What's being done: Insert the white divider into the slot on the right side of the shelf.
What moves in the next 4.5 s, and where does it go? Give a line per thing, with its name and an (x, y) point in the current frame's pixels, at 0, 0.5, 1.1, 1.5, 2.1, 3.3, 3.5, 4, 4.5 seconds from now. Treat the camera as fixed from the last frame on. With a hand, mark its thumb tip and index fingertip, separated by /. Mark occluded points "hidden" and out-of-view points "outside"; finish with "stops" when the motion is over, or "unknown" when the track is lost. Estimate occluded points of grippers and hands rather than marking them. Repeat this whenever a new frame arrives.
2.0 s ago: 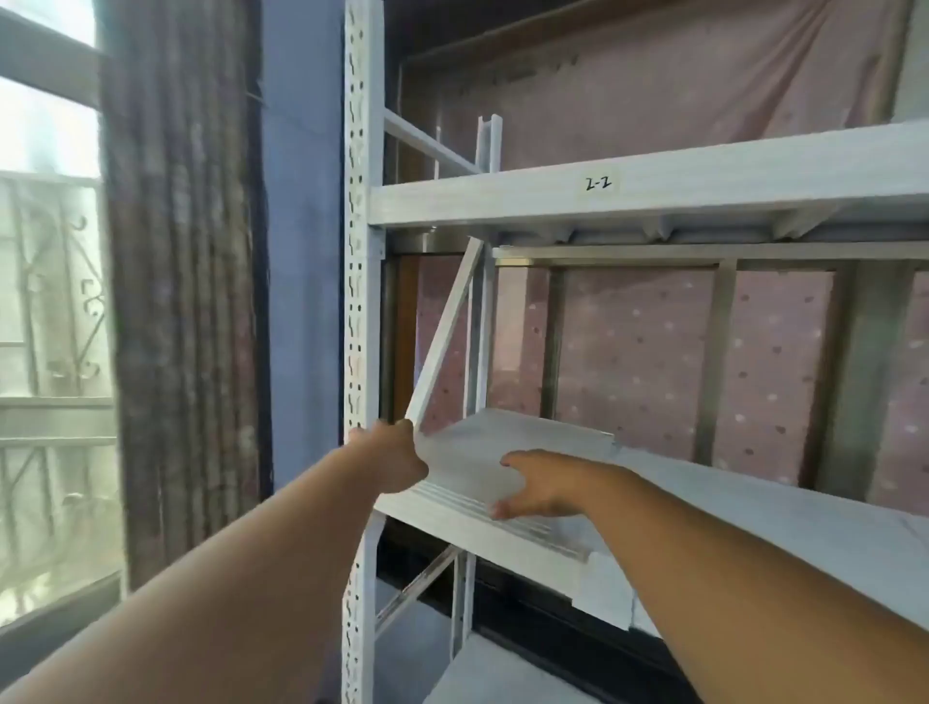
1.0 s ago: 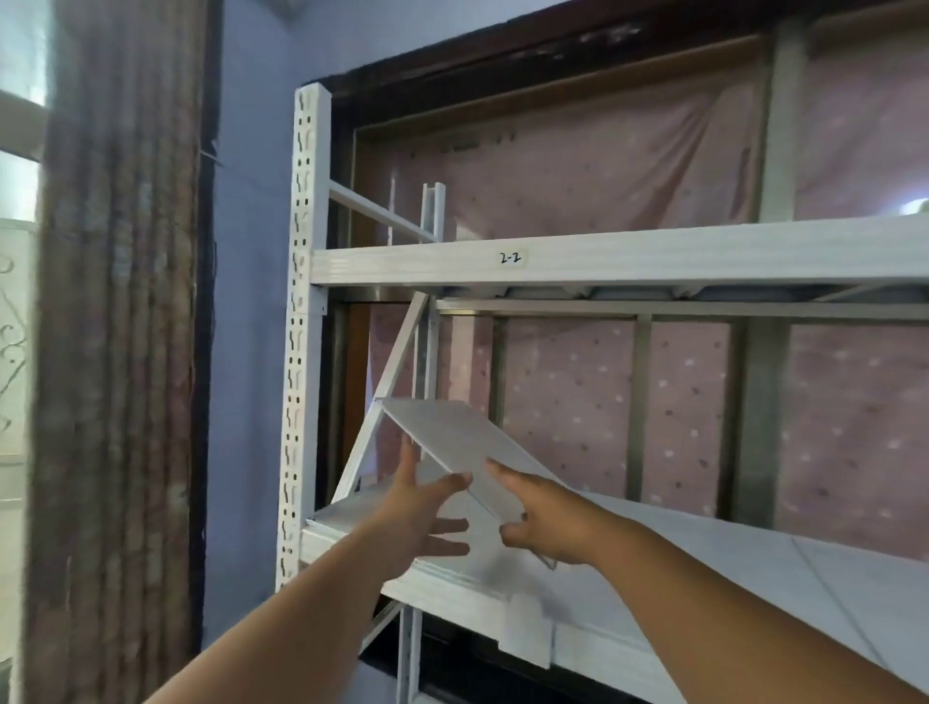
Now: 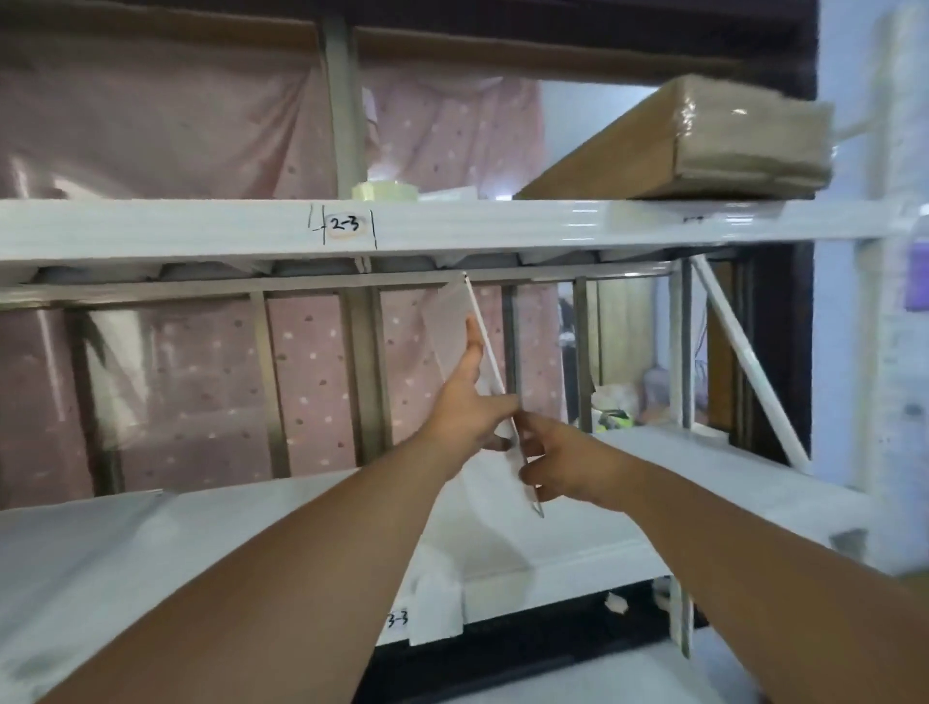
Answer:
translucent white divider panel: (476, 380) (674, 386) (716, 376) (728, 374) (737, 378) (733, 374) (732, 377) (732, 380) (718, 391)
left hand: (521, 404)/(475, 319) (697, 403)/(648, 308) (738, 407)/(696, 321) (745, 404)/(712, 318) (757, 410)/(731, 321) (742, 419)/(716, 329) (751, 436)/(731, 347) (748, 441)/(722, 352) (708, 485)/(696, 395)
right hand: (528, 479)/(503, 415) (689, 483)/(656, 420) (728, 477)/(696, 424) (734, 475)/(707, 418) (737, 474)/(714, 418) (727, 473)/(706, 417) (730, 488)/(710, 439) (730, 485)/(709, 447) (741, 492)/(737, 483)

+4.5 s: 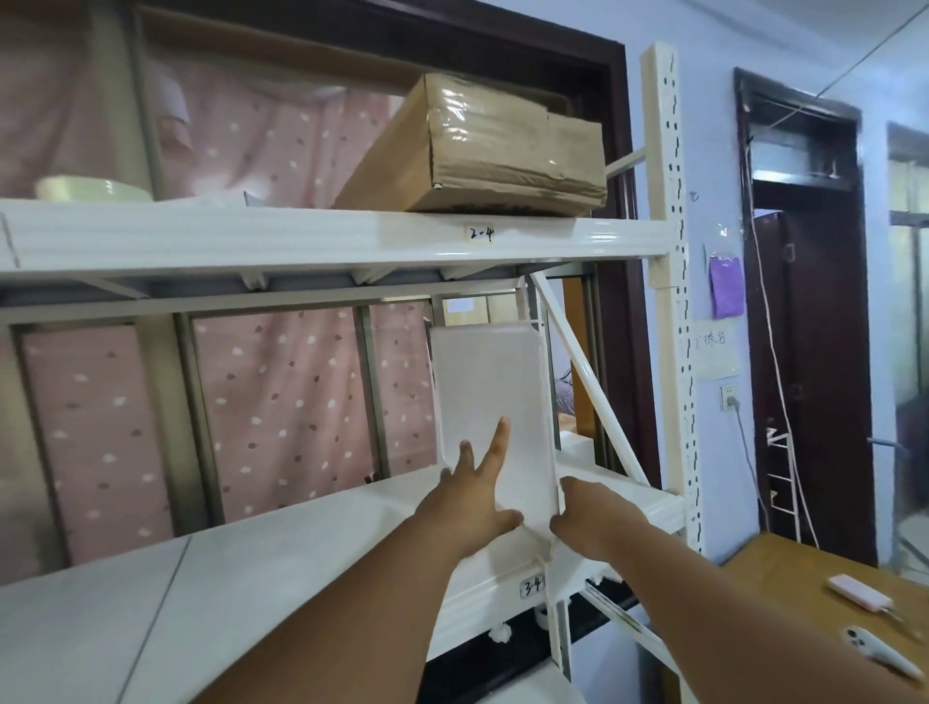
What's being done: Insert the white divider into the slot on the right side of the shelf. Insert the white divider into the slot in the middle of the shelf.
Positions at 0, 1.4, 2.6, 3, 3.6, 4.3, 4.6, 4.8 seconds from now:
translucent white divider panel: (493, 424) hidden hidden hidden (459, 431) stops
translucent white divider panel: hidden outside outside outside outside (165, 489) (160, 495) (154, 494)
left hand: (523, 517)/(508, 419) outside unknown
right hand: (558, 517)/(558, 507) outside outside outside outside (140, 637)/(158, 500) (145, 646)/(165, 506) (136, 645)/(154, 503)

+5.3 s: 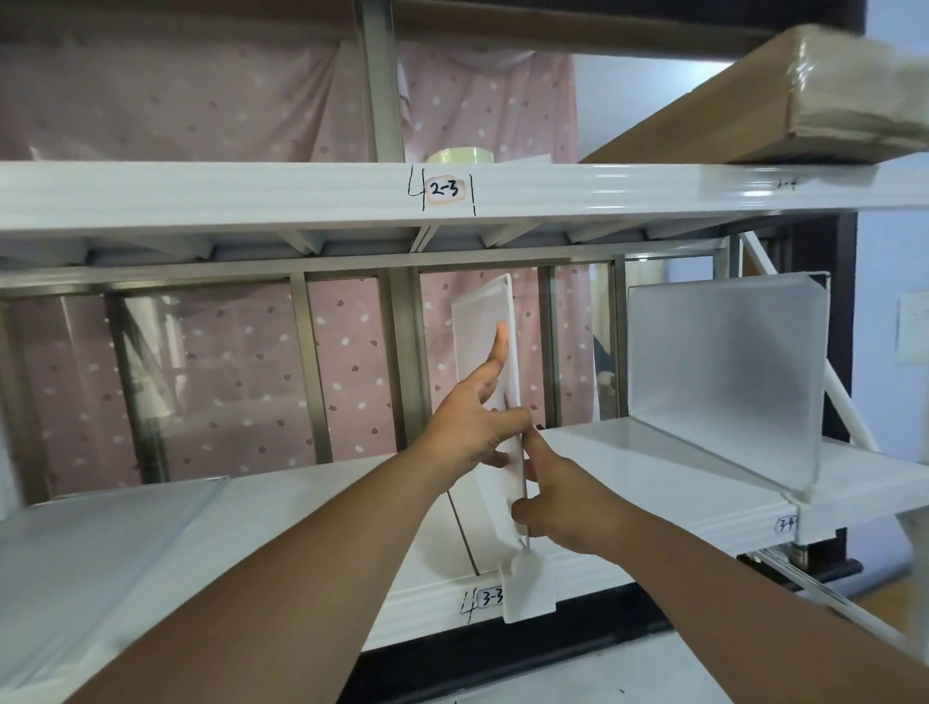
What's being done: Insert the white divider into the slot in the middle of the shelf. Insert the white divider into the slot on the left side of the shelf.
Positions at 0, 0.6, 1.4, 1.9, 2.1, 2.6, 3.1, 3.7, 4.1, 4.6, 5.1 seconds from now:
translucent white divider panel: (87, 563) (87, 563) (87, 563) (87, 563) (87, 563) (87, 563) (23, 591) (5, 511) (161, 435) (166, 447) (165, 442)
left hand: (533, 417)/(505, 323) (536, 451)/(510, 346) (530, 468)/(502, 371) (404, 450)/(396, 376) (343, 442)/(338, 370) outside outside outside (93, 472)/(93, 396) (93, 485)/(98, 396) (108, 472)/(107, 383)
right hand: (514, 505)/(510, 410) (518, 520)/(498, 445) (529, 524)/(505, 458) (485, 416)/(514, 317) (409, 407)/(416, 307) (102, 547)/(152, 454) outside outside (70, 535)/(64, 454) (86, 541)/(93, 473) (90, 537)/(85, 483)

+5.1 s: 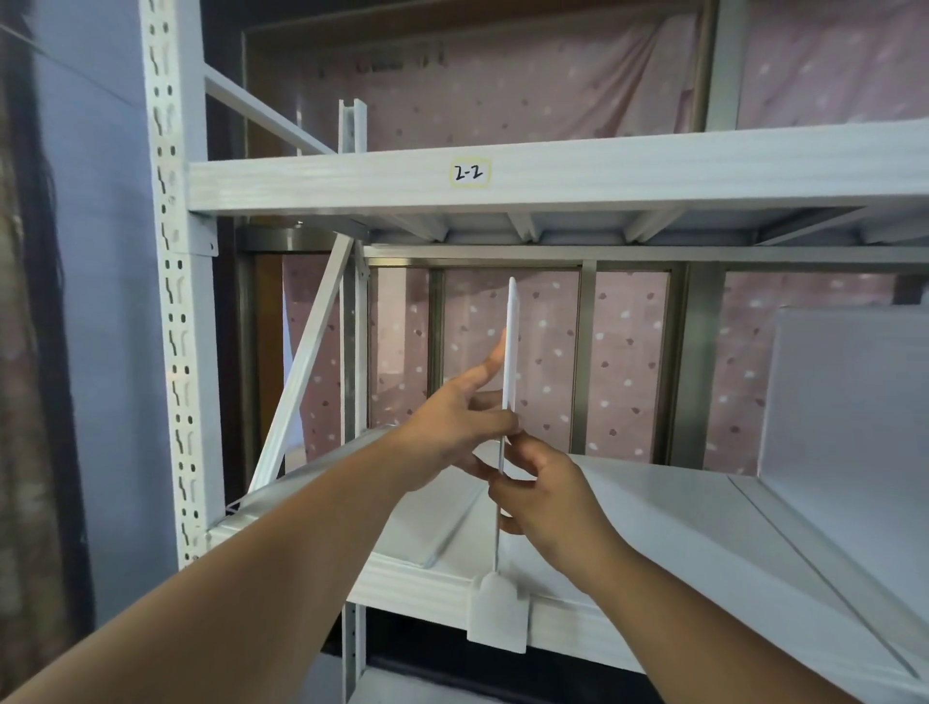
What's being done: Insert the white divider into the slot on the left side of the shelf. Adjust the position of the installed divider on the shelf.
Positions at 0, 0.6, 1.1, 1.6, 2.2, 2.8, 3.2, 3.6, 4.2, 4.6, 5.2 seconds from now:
right hand: (497, 476)/(490, 428) (489, 473)/(484, 422) (487, 471)/(484, 422) (490, 470)/(486, 416) (492, 482)/(480, 433) (500, 514)/(482, 486) (517, 527)/(520, 462) (521, 605)/(527, 535) (520, 604)/(527, 551) (519, 606)/(535, 570) (525, 612)/(533, 569)

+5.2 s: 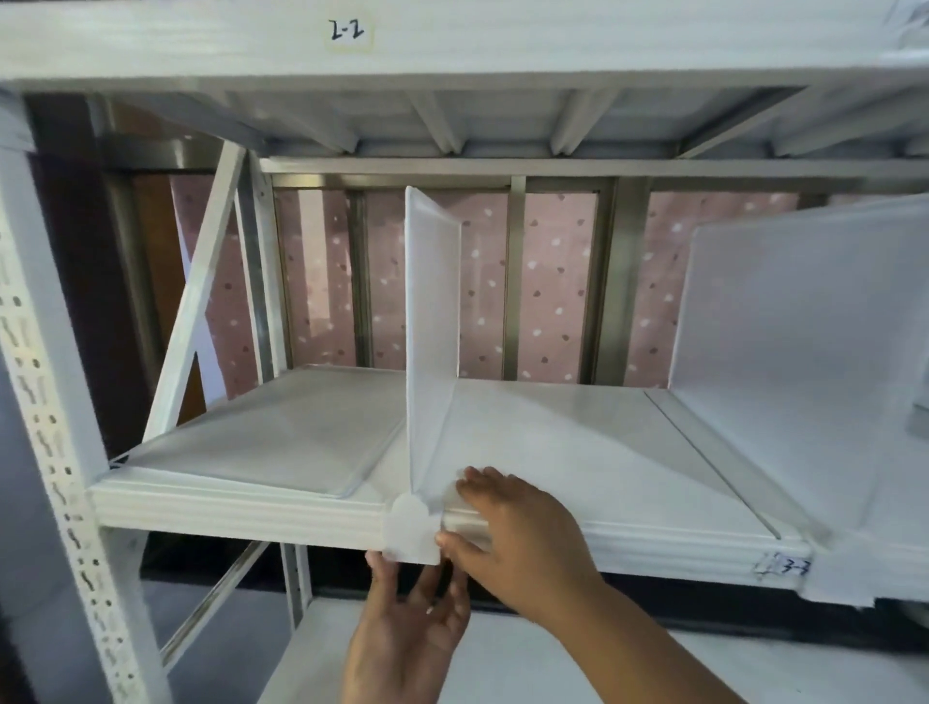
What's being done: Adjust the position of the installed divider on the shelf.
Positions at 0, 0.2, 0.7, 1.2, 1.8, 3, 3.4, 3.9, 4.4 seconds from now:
translucent white divider panel: (798, 348) (798, 348) (798, 348) (850, 347) (811, 347) (750, 357) stops
left hand: (386, 541)/(433, 529) (466, 559)/(529, 572) (731, 558)/(786, 598) (725, 547)/(803, 580) (737, 550)/(805, 564) outside outside outside outside
right hand: (441, 528)/(453, 488) (543, 555)/(519, 531) outside (858, 576)/(841, 508) (853, 570)/(848, 513) outside outside outside outside

